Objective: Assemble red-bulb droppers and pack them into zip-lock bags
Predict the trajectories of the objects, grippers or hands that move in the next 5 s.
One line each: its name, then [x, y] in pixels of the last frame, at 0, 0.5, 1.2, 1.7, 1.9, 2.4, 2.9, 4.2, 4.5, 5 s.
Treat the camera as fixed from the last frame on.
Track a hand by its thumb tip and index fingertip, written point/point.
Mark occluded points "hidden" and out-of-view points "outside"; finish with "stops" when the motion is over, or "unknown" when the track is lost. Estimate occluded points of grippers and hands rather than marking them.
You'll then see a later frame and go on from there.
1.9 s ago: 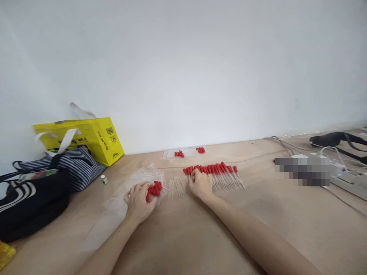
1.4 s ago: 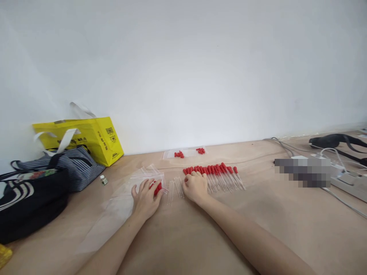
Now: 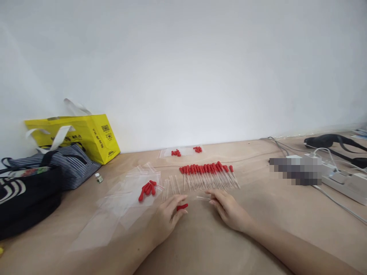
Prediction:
red rubber bulb: [182, 207] [183, 208] [183, 213] [182, 211] [183, 216] [181, 214] [185, 179] [179, 174] stops
clear glass dropper tube: [205, 199] [197, 205] [196, 213] [195, 210] [196, 213] [193, 211] [192, 186] [181, 186] stops
clear glass dropper tube: hidden hidden hidden hidden [163, 194] [163, 194] hidden [165, 190] [164, 185] [199, 191]
left hand: [184, 209]/[189, 201] [186, 209]/[189, 209] [187, 214]/[189, 219] [185, 212]/[187, 217] [187, 216]/[188, 221] [187, 213]/[188, 220] [159, 195]/[160, 186] [159, 199]/[159, 199] [155, 194]/[155, 198] [177, 199]/[175, 197]
right hand: [212, 202]/[207, 200] [204, 208]/[195, 207] [207, 214]/[200, 218] [209, 213]/[198, 212] [209, 217]/[200, 219] [199, 212]/[193, 216] [194, 189]/[190, 185] [201, 198]/[199, 202] [201, 202]/[199, 207] [200, 190]/[194, 194]

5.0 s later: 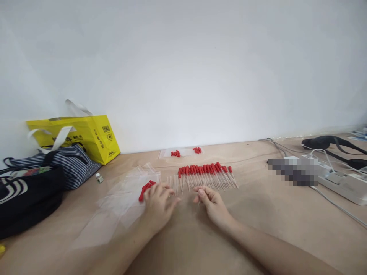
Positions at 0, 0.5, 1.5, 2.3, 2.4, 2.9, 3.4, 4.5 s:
red rubber bulb: hidden [152, 187] [180, 204] [185, 207] [185, 208] [179, 191] [182, 176] [175, 174]
clear glass dropper tube: [198, 190] [204, 195] [193, 205] [194, 207] [195, 208] [191, 195] hidden [180, 184]
left hand: [176, 199]/[174, 197] [154, 188]/[153, 188] [185, 203]/[186, 207] [186, 206]/[189, 212] [186, 207]/[189, 213] [175, 198]/[175, 189] [146, 201]/[149, 187] [155, 193]/[158, 190]
right hand: [199, 190]/[193, 193] [206, 199]/[197, 197] [198, 207]/[195, 211] [200, 208]/[194, 210] [200, 208]/[193, 211] [198, 200]/[187, 195] [184, 181]/[184, 178] [183, 181]/[186, 183]

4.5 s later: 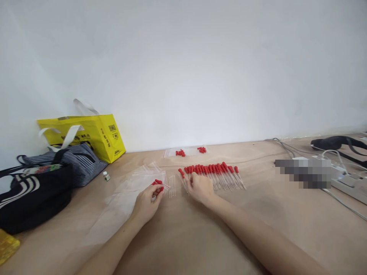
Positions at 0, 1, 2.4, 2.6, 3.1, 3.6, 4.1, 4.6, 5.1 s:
red rubber bulb: [159, 190] [185, 204] [176, 204] [175, 201] [185, 203] [185, 205] [186, 210] [185, 202] hidden
clear glass dropper tube: hidden hidden hidden [183, 186] [200, 201] [197, 205] [198, 208] [197, 205] hidden
left hand: [162, 191]/[164, 189] [188, 206]/[190, 206] [178, 205]/[178, 209] [179, 202]/[180, 204] [187, 205]/[191, 204] [188, 206]/[190, 209] [190, 209]/[191, 214] [187, 202]/[187, 195] unknown
right hand: [189, 180]/[192, 182] [213, 182]/[209, 183] [181, 182]/[183, 181] [185, 179]/[187, 178] [210, 205]/[199, 202] [211, 208]/[199, 209] [207, 210]/[199, 214] [202, 208]/[194, 208] [201, 209]/[192, 196]

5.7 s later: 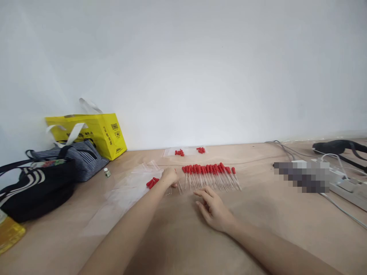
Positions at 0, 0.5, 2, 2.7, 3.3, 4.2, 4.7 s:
red rubber bulb: hidden hidden [156, 180] [165, 189] [164, 201] [181, 200] [182, 199]
clear glass dropper tube: hidden hidden hidden hidden [171, 188] [200, 194] [195, 200]
right hand: [200, 204]/[192, 195] [200, 205]/[192, 196] [200, 206]/[191, 201] [193, 195]/[191, 196] [173, 180]/[176, 178] [206, 198]/[200, 198] [202, 203]/[196, 205]

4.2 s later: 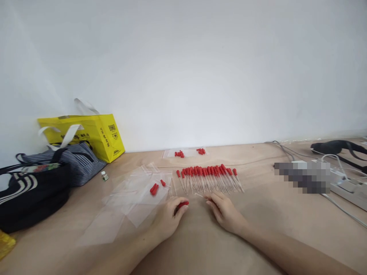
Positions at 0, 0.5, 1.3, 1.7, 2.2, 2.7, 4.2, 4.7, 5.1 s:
red rubber bulb: [183, 204] [184, 203] [186, 209] [188, 214] [185, 203] [193, 175] hidden hidden hidden
clear glass dropper tube: [203, 197] [198, 204] [198, 209] [199, 212] [198, 205] hidden hidden hidden hidden
red rubber bulb: hidden hidden hidden hidden hidden [154, 189] [186, 205] [187, 204] [186, 207]
clear glass dropper tube: hidden hidden hidden hidden hidden hidden [206, 200] [200, 204] [199, 207]
left hand: [186, 206]/[189, 205] [188, 205]/[191, 205] [190, 210]/[192, 215] [192, 213]/[194, 219] [183, 203]/[185, 196] [157, 188]/[160, 184] [187, 205]/[191, 206] [188, 205]/[191, 207] [189, 207]/[191, 211]
right hand: [209, 202]/[203, 202] [205, 207]/[199, 209] [208, 210]/[201, 213] [203, 213]/[198, 217] [204, 204]/[199, 206] [197, 181]/[195, 179] [214, 205]/[206, 204] [207, 208]/[202, 212] [208, 209]/[202, 213]

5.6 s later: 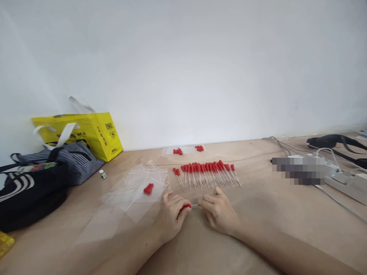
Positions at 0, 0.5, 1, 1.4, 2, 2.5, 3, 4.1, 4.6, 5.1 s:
red rubber bulb: [186, 206] [186, 207] [179, 189] [177, 165] [174, 170] stops
clear glass dropper tube: [198, 205] [198, 206] [190, 195] [180, 179] stops
red rubber bulb: hidden hidden [147, 188] [147, 188] [148, 188] [149, 188] [148, 190] [175, 192] [176, 186] [174, 186]
red rubber bulb: hidden hidden [150, 190] [150, 190] [150, 190] [150, 191] [147, 193] [178, 194] [178, 191] [180, 192]
clear glass dropper tube: hidden hidden hidden hidden hidden hidden [170, 183] [195, 194] [195, 193] [192, 192]
clear glass dropper tube: hidden hidden hidden hidden hidden hidden [169, 186] [193, 197] stops
left hand: [189, 207]/[191, 211] [189, 207]/[192, 212] [185, 187]/[182, 186] [181, 164]/[180, 162] [163, 175]/[161, 175] [154, 190]/[155, 186] [151, 190]/[153, 187] [176, 196]/[181, 193] [176, 191]/[178, 195] [179, 195]/[185, 194]
right hand: [208, 208]/[200, 210] [202, 207]/[198, 211] [198, 204]/[189, 196] [205, 200]/[198, 189] [201, 199]/[197, 199] [167, 189]/[169, 183] [175, 191]/[176, 188] [204, 197]/[205, 197] [201, 194]/[203, 195] [201, 194]/[195, 195]

